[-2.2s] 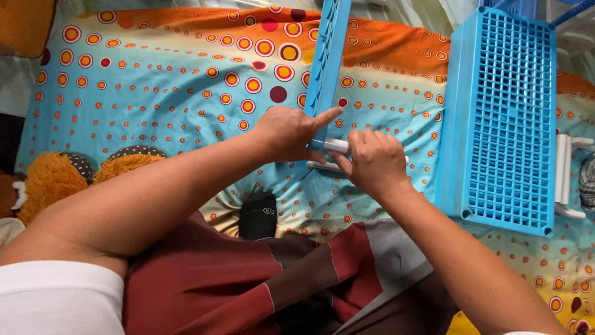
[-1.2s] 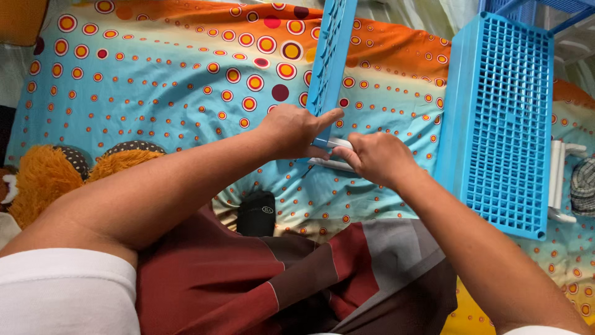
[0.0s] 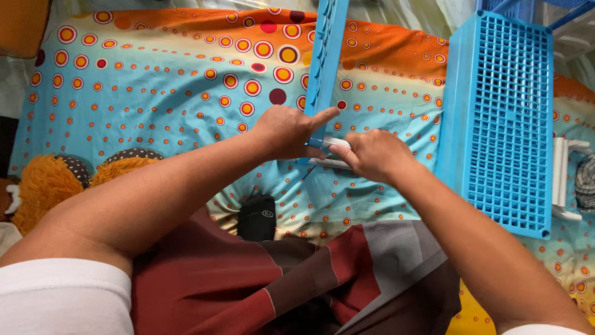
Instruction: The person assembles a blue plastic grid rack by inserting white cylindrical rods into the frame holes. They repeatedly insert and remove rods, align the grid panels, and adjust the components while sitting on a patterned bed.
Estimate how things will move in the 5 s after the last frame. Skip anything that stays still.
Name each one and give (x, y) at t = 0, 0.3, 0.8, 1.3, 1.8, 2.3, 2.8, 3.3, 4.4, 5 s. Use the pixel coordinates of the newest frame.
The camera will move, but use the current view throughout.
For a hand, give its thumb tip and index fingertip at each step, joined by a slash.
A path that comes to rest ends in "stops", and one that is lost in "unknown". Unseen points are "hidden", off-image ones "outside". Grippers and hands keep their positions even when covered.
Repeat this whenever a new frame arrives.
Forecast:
blue plastic grid panel: (325, 63) (322, 63) (323, 61) (322, 61) (327, 55) (339, 45) (339, 45) (339, 45) (330, 55) (321, 66)
white plastic rod: (344, 145) (344, 141) (345, 141) (365, 136) (407, 152) (471, 178) (575, 189) (580, 162) (575, 171) (575, 171)
left hand: (321, 161)/(336, 108) (321, 160)/(333, 107) (319, 158)/(334, 106) (319, 154)/(328, 103) (339, 139)/(342, 98) (448, 155)/(464, 150) (541, 213)/(525, 202) (545, 210)/(559, 185) (358, 58)/(344, 4) (319, 111)/(305, 93)
right hand: (333, 148)/(356, 154) (333, 150)/(357, 145) (335, 150)/(356, 147) (357, 142)/(377, 145) (409, 152)/(398, 141) (471, 195)/(462, 174) (543, 199)/(533, 190) (569, 182)/(585, 183) (457, 149)/(458, 146) (358, 164)/(368, 151)

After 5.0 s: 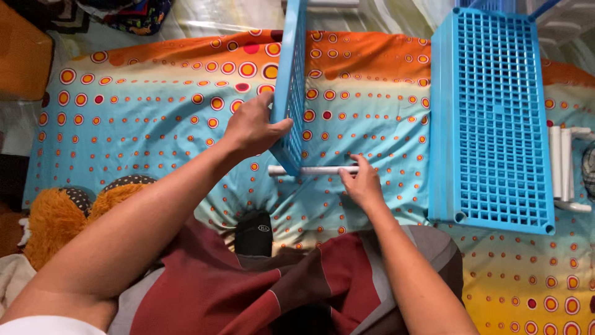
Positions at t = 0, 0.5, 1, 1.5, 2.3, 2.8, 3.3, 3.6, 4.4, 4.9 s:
blue plastic grid panel: (292, 79) (321, 80) (308, 89) (302, 86) (296, 101) stops
white plastic rod: (329, 170) (395, 159) (354, 179) stops
left hand: (290, 125)/(277, 107) (271, 146)/(281, 141) (264, 167)/(259, 150) (304, 192)/(314, 155) (316, 195)/(324, 156) (315, 187)/(322, 159) stops
right hand: (341, 171)/(351, 157) (383, 143)/(383, 140) (339, 183)/(347, 173) (333, 184)/(341, 170) (338, 156)/(337, 178) (334, 180)/(333, 168) (332, 180)/(335, 169) (331, 179)/(338, 171) (329, 185)/(336, 170) (329, 184)/(333, 169)

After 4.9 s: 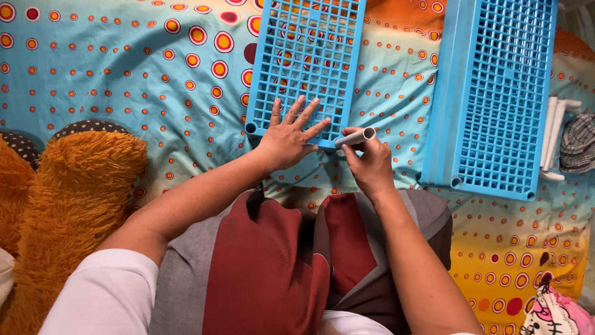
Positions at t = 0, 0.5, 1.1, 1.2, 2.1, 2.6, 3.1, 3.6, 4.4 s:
blue plastic grid panel: (309, 47) (310, 45) (310, 47) (311, 47) (312, 42) (316, 36) (330, 32) (341, 26) (341, 26)
white plastic rod: (356, 138) (358, 138) (357, 138) (359, 138) (388, 120) (411, 131) (455, 140) outside (570, 113)
left hand: (318, 148)/(329, 120) (318, 147)/(330, 120) (319, 147)/(329, 120) (319, 148)/(329, 120) (319, 147)/(330, 119) (330, 140)/(330, 112) (346, 142)/(353, 111) (457, 133)/(467, 116) (534, 162)/(557, 140)
right hand: (340, 145)/(346, 129) (341, 143)/(350, 133) (340, 145)/(345, 129) (341, 145)/(349, 133) (368, 123)/(372, 120) (399, 132)/(399, 124) (462, 136)/(450, 128) (578, 158)/outside (555, 134)/(573, 130)

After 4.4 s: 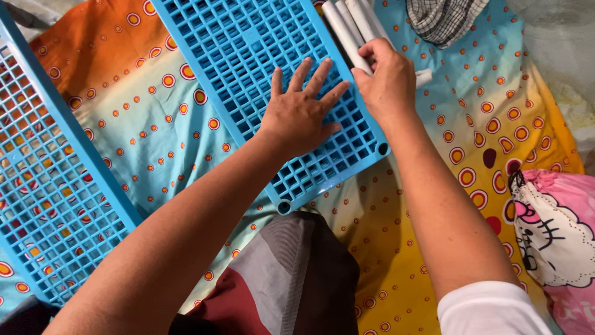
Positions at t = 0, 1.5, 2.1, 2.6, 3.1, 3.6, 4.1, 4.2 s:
blue plastic grid panel: (42, 177) (33, 185) (9, 198) outside outside outside (26, 177) (37, 177)
white plastic rod: hidden hidden hidden hidden hidden (90, 54) (193, 140) (199, 152)
white plastic rod: hidden hidden hidden hidden outside (139, 194) (160, 291) (155, 303)
left hand: (341, 128)/(348, 84) (85, 237)/(81, 223) (100, 224)/(59, 202) (100, 246)/(83, 208) outside (47, 218)/(63, 210) (16, 218)/(28, 204) (14, 216)/(29, 203)
right hand: (353, 69)/(363, 52) (143, 175)/(148, 179) (145, 201)/(127, 210) (51, 142)/(58, 148) (3, 136)/outside (83, 210)/(80, 199) (238, 249)/(235, 245) (233, 232)/(229, 224)

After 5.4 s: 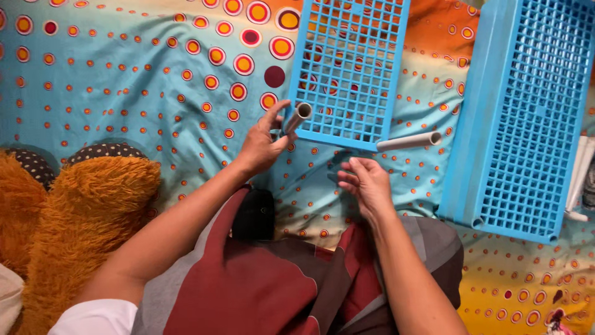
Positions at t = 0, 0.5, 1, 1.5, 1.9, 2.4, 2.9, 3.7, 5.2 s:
blue plastic grid panel: (351, 51) (346, 60) (334, 70) (335, 70) (335, 70) (335, 67) (335, 64) (335, 64) (342, 55)
white plastic rod: (409, 141) (403, 136) (393, 138) (393, 137) (393, 139) (394, 137) (393, 138) (394, 139) (416, 139)
white plastic rod: (296, 121) (282, 114) stops
left hand: (295, 139)/(287, 103) (354, 160)/(367, 128) (346, 146)/(361, 123) (344, 146)/(360, 123) (344, 147)/(361, 124) (344, 146)/(362, 124) (342, 146)/(360, 123) (342, 147)/(359, 124) (351, 150)/(360, 118)
right hand: (354, 159)/(352, 159) (386, 143)/(406, 128) (379, 141)/(383, 129) (378, 138)/(385, 128) (377, 140)/(383, 128) (377, 137)/(387, 129) (376, 140)/(386, 130) (374, 142)/(384, 133) (416, 139)/(412, 136)

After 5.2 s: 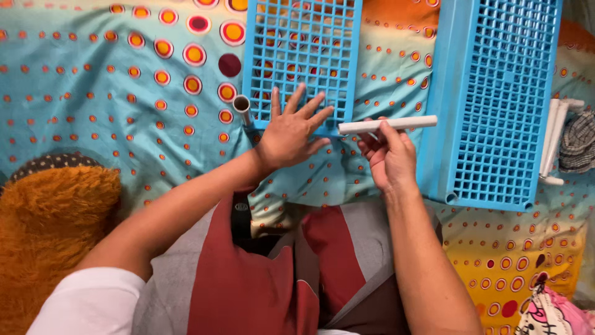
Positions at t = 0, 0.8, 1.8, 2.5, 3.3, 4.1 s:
blue plastic grid panel: (304, 47) outside outside outside (321, 1) (305, 19)
white plastic rod: (388, 125) (473, 146) (553, 110) (557, 124) stops
white plastic rod: (244, 111) (244, 111) (244, 111) (255, 102) (266, 93) (360, 105)
left hand: (324, 143)/(330, 109) (480, 130)/(481, 115) (534, 150)/(554, 127) (429, 133)/(433, 112) (268, 122)/(248, 71) (296, 118)/(288, 61)
right hand: (387, 125)/(384, 122) (480, 183)/(486, 170) (544, 141)/(557, 138) (498, 111)/(505, 104) (311, 129)/(313, 120) (402, 96)/(389, 86)

